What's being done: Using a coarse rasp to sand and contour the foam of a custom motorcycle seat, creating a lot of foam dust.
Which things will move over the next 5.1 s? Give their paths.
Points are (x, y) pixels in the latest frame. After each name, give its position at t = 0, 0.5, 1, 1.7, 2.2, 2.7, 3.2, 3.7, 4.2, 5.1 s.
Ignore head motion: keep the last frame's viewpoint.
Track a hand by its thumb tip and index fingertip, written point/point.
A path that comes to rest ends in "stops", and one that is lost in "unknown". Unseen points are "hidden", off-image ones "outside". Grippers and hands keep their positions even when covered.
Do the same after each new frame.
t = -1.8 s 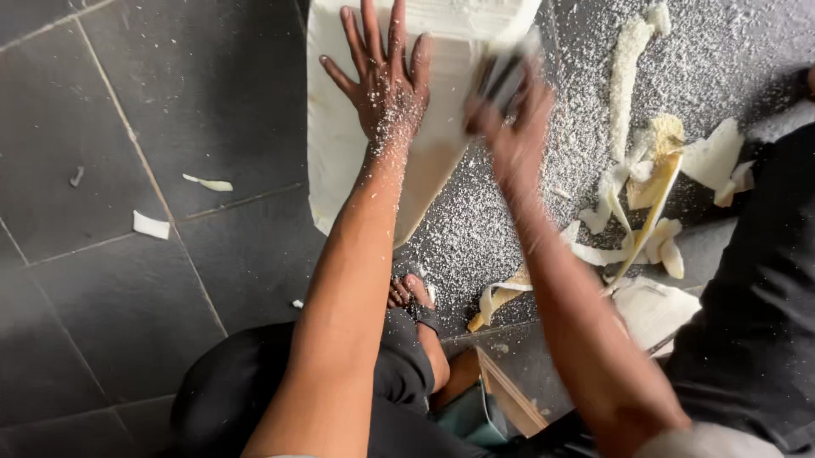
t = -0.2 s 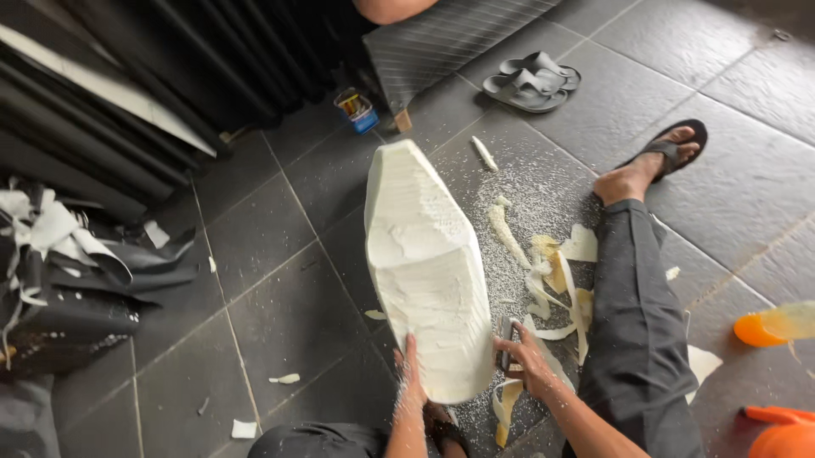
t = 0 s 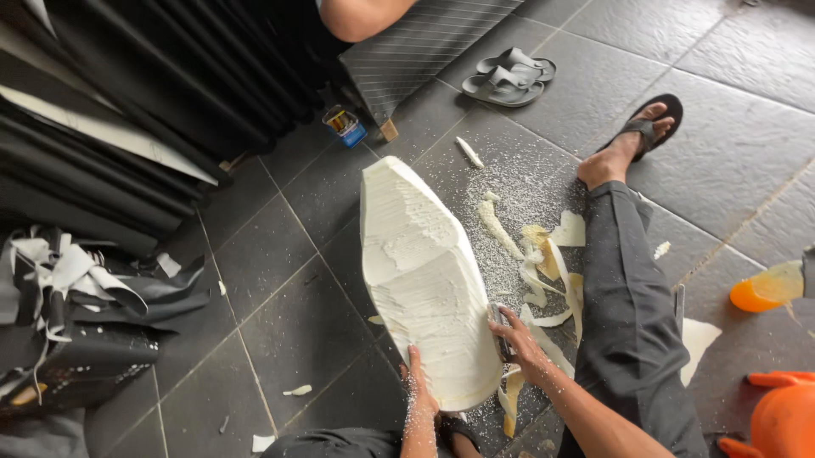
white foam motorcycle seat: (424, 275) (401, 281) (379, 283) (389, 284) (380, 279) (377, 275) (384, 275) (383, 278) (380, 272) (364, 274)
hand rasp block: (500, 332) (491, 317) (491, 316) (478, 332) (448, 307) (451, 305) (445, 296) (471, 332) (453, 333) (427, 316)
left hand: (412, 352)/(406, 367) (387, 352)/(403, 352) (381, 354)/(386, 376) (396, 346)/(381, 350) (417, 299)/(395, 282) (396, 284)/(378, 269) (386, 270)/(377, 259) (417, 320)/(397, 307) (389, 353)/(366, 351) (368, 345)/(356, 344)
right hand: (494, 330)/(501, 311) (495, 316)/(501, 301) (500, 311)/(499, 306) (476, 325)/(487, 316) (449, 307)/(445, 309) (456, 314)/(460, 299) (446, 291)/(440, 292) (476, 320)/(474, 329) (450, 325)/(456, 324) (432, 312)/(434, 305)

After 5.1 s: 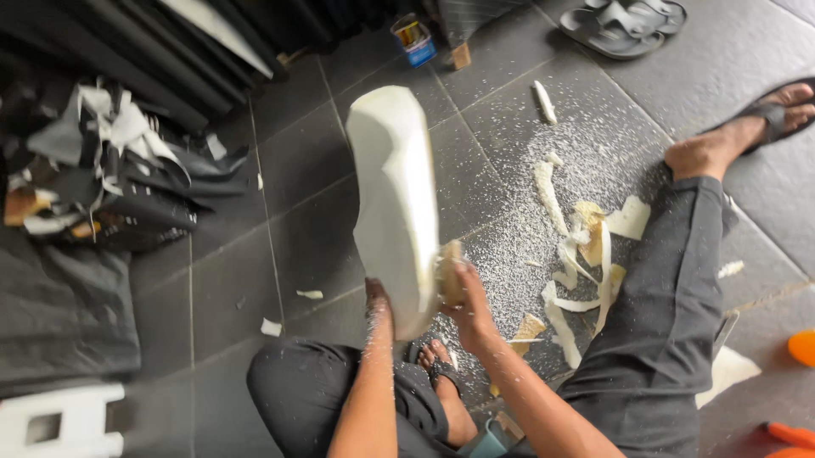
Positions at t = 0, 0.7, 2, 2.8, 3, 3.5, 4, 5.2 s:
white foam motorcycle seat: (397, 210) (419, 219) (408, 206) (404, 220) (403, 211) (398, 205) (408, 213) (404, 209)
hand rasp block: (451, 272) (494, 298) (460, 153) (453, 209) (460, 179) (443, 162) (460, 155) (451, 170)
left hand: (384, 280)/(372, 275) (451, 257)/(436, 232) (404, 224)/(400, 210) (396, 200)/(380, 184) (405, 193)/(392, 175) (404, 194)/(391, 178) (405, 193)/(391, 178) (402, 188)/(388, 174)
right hand: (459, 270)/(462, 262) (498, 294)/(497, 294) (444, 158)/(454, 168) (435, 210)/(451, 207) (445, 182)/(460, 179) (440, 185)/(447, 174) (452, 159)/(463, 148) (444, 175)/(457, 173)

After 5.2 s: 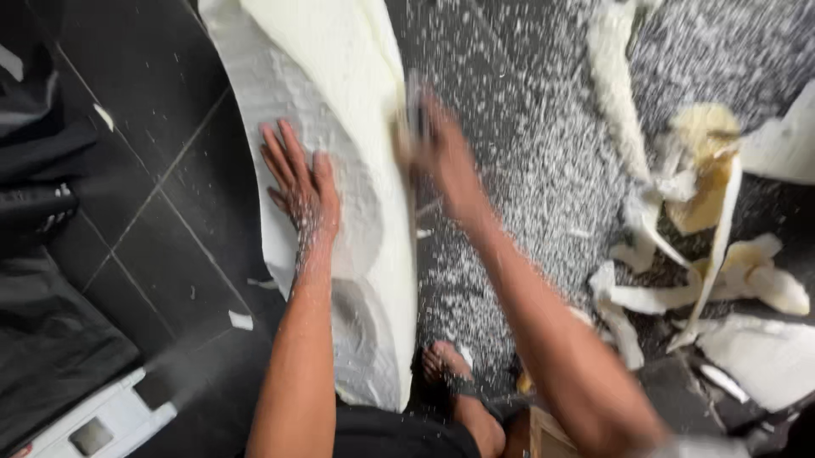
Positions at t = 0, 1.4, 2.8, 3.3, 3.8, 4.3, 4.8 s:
white foam motorcycle seat: (341, 197) (330, 152) (331, 155) (332, 162) (326, 145) (333, 142) (340, 152)
hand rasp block: (411, 127) (410, 130) (412, 102) (414, 67) (409, 92) (421, 244) (424, 114)
left hand: (324, 159)/(287, 130) (309, 100)/(269, 70) (310, 100)/(271, 72) (319, 160)/(316, 131) (312, 141)/(305, 113) (318, 141)/(311, 114) (320, 145)/(315, 118)
right hand: (399, 163)/(427, 113) (400, 159)/(433, 109) (399, 141)/(420, 94) (411, 103)/(433, 40) (394, 143)/(426, 91) (421, 243)/(433, 208) (414, 173)/(437, 115)

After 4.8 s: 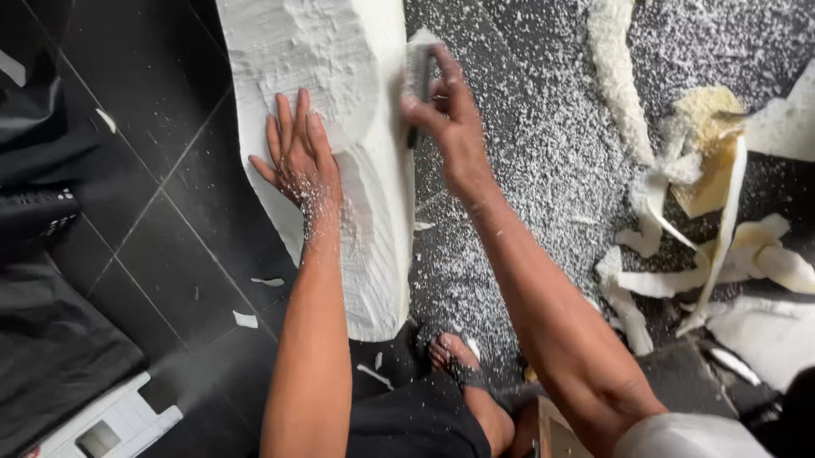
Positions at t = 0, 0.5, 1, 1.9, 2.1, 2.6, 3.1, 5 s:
white foam motorcycle seat: (331, 132) (323, 120) (327, 120) (322, 114) (311, 113) (321, 122) (316, 121) (252, 266)
hand rasp block: (416, 87) (414, 288) (419, 81) (419, 220) (401, 149) (407, 159) outside (622, 323)
left hand: (311, 125)/(304, 98) (305, 116)/(295, 90) (305, 116)/(297, 87) (300, 115)/(294, 87) (299, 116)/(290, 89) (299, 114)/(292, 86) (298, 120)/(293, 92) (228, 352)/(301, 339)
right hand: (409, 149)/(430, 87) (398, 271)/(427, 232) (392, 135)/(428, 91) (408, 233)/(428, 190) (392, 180)/(418, 133) (390, 154)/(417, 108) outside (610, 353)/(632, 305)

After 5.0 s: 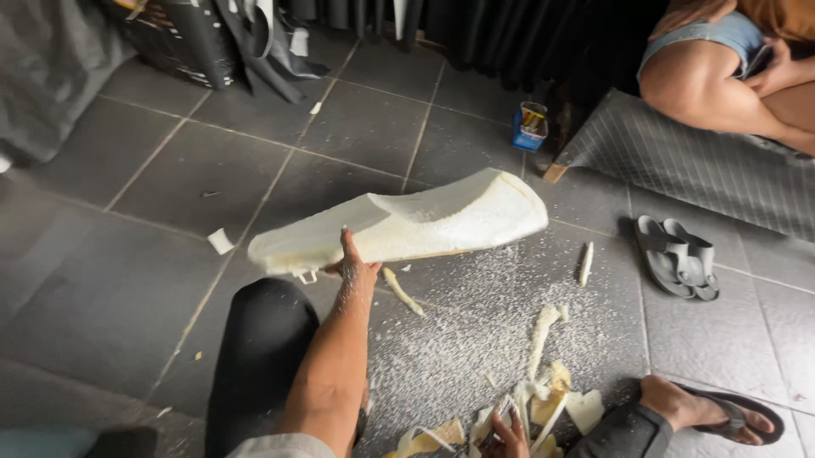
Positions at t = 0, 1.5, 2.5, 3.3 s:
white foam motorcycle seat: (401, 226) (416, 249) (436, 273) (450, 225)
hand rasp block: (507, 415) (493, 424) (472, 315) (499, 246)
left hand: (341, 235)/(327, 278) (368, 225)/(338, 237) (399, 327)/(399, 334) (445, 241)/(443, 219)
right hand: (499, 420)/(511, 416) (487, 421)/(505, 409) (479, 305)/(493, 308) (485, 246)/(504, 238)

